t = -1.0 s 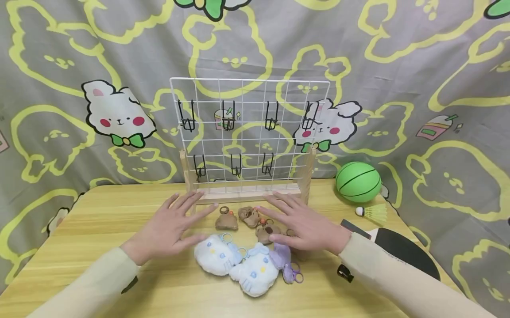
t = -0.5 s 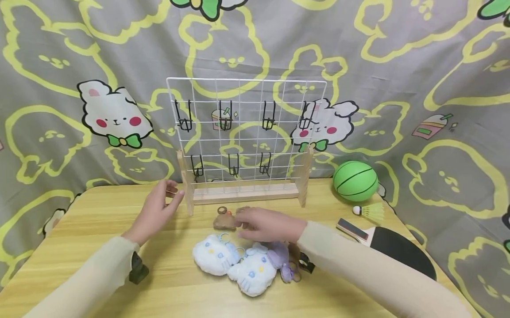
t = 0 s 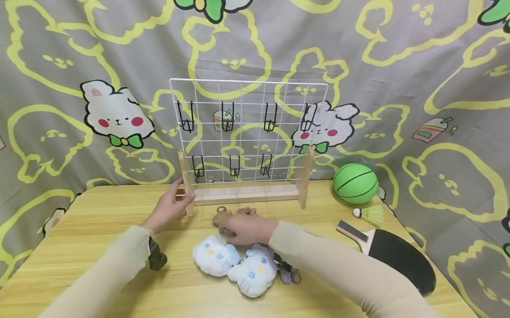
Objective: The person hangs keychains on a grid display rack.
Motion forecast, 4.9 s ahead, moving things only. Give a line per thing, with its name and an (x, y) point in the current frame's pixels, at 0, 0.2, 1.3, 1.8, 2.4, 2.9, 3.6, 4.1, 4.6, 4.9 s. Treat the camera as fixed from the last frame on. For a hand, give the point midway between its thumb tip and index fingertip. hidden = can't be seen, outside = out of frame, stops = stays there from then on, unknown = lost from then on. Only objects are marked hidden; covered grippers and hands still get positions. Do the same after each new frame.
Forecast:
white and blue cat plush keychain: (215, 256) (215, 256) (211, 256) (210, 234) (181, 172) (186, 164) (191, 162) stops
right hand: (222, 241) (220, 239) (214, 223) (204, 201) (185, 133) (186, 131) (197, 145) (218, 177) (232, 242) (236, 255)

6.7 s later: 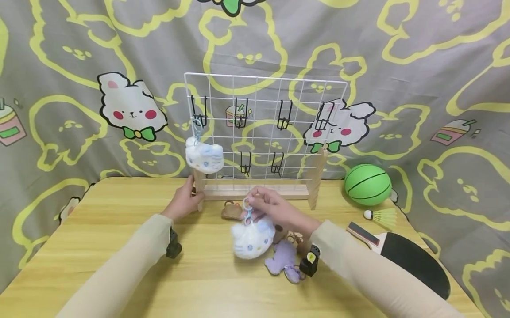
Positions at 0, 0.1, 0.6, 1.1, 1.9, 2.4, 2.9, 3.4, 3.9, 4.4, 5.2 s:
white and blue cat plush keychain: (253, 238) (253, 227) (241, 172) (237, 162) (240, 156) stops
purple bunny plush keychain: (284, 261) (284, 261) (284, 261) (284, 261) (284, 261) (284, 261) (284, 261) (284, 261) (280, 261) (282, 259) (292, 248)
right hand: (247, 202) (248, 189) (249, 132) (245, 123) (256, 140) (269, 167) (284, 234) (295, 267) (297, 271) (299, 265) (302, 231)

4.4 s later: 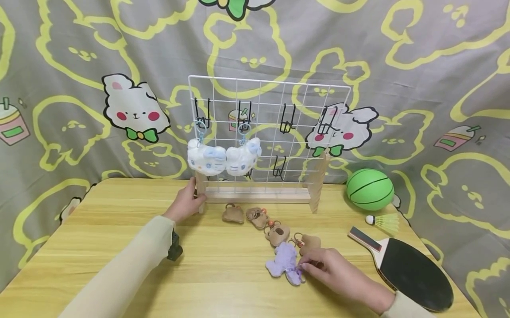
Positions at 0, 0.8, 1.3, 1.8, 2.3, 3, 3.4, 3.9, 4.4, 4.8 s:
purple bunny plush keychain: (285, 263) (296, 252) (298, 235) (298, 182) (286, 161) (283, 164) (282, 164) (285, 159) stops
right hand: (300, 270) (304, 235) (302, 204) (308, 148) (301, 126) (294, 131) (296, 138) (304, 148) (285, 198) (272, 228)

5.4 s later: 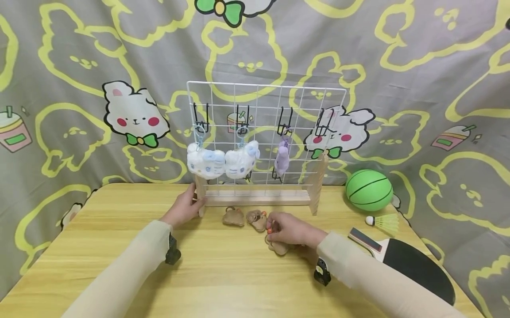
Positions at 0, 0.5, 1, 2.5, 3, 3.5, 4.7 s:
brown capybara plush keychain: (278, 245) (280, 247) (282, 254) (282, 244) (289, 225) (300, 197) (326, 163)
right hand: (268, 236) (269, 238) (274, 244) (283, 227) (290, 208) (304, 178) (341, 130)

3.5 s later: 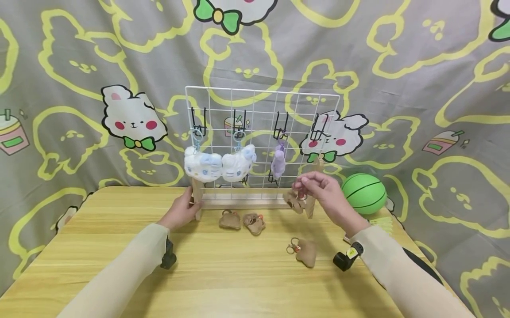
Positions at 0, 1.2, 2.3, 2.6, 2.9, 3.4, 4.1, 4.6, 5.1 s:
brown capybara plush keychain: (296, 200) (321, 166) (311, 160) stops
right hand: (300, 180) (335, 134) (335, 150) (325, 175) (290, 204) (253, 219) (248, 221) (253, 221) (253, 220)

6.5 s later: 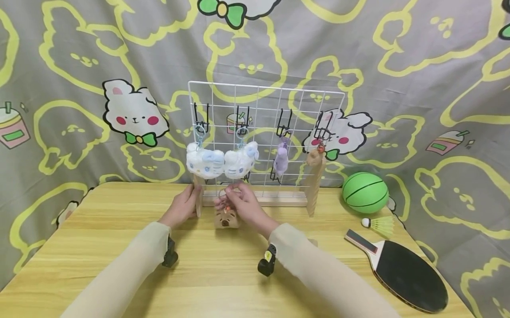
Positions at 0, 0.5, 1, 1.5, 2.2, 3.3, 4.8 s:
brown capybara plush keychain: (226, 217) (210, 211) (211, 208) (206, 202) (208, 198) stops
brown capybara plush keychain: (229, 218) (229, 218) (229, 218) (229, 218) (229, 218) (225, 217) (244, 231)
right hand: (224, 192) (210, 185) (209, 180) (212, 184) (228, 197) (227, 213) (234, 219)

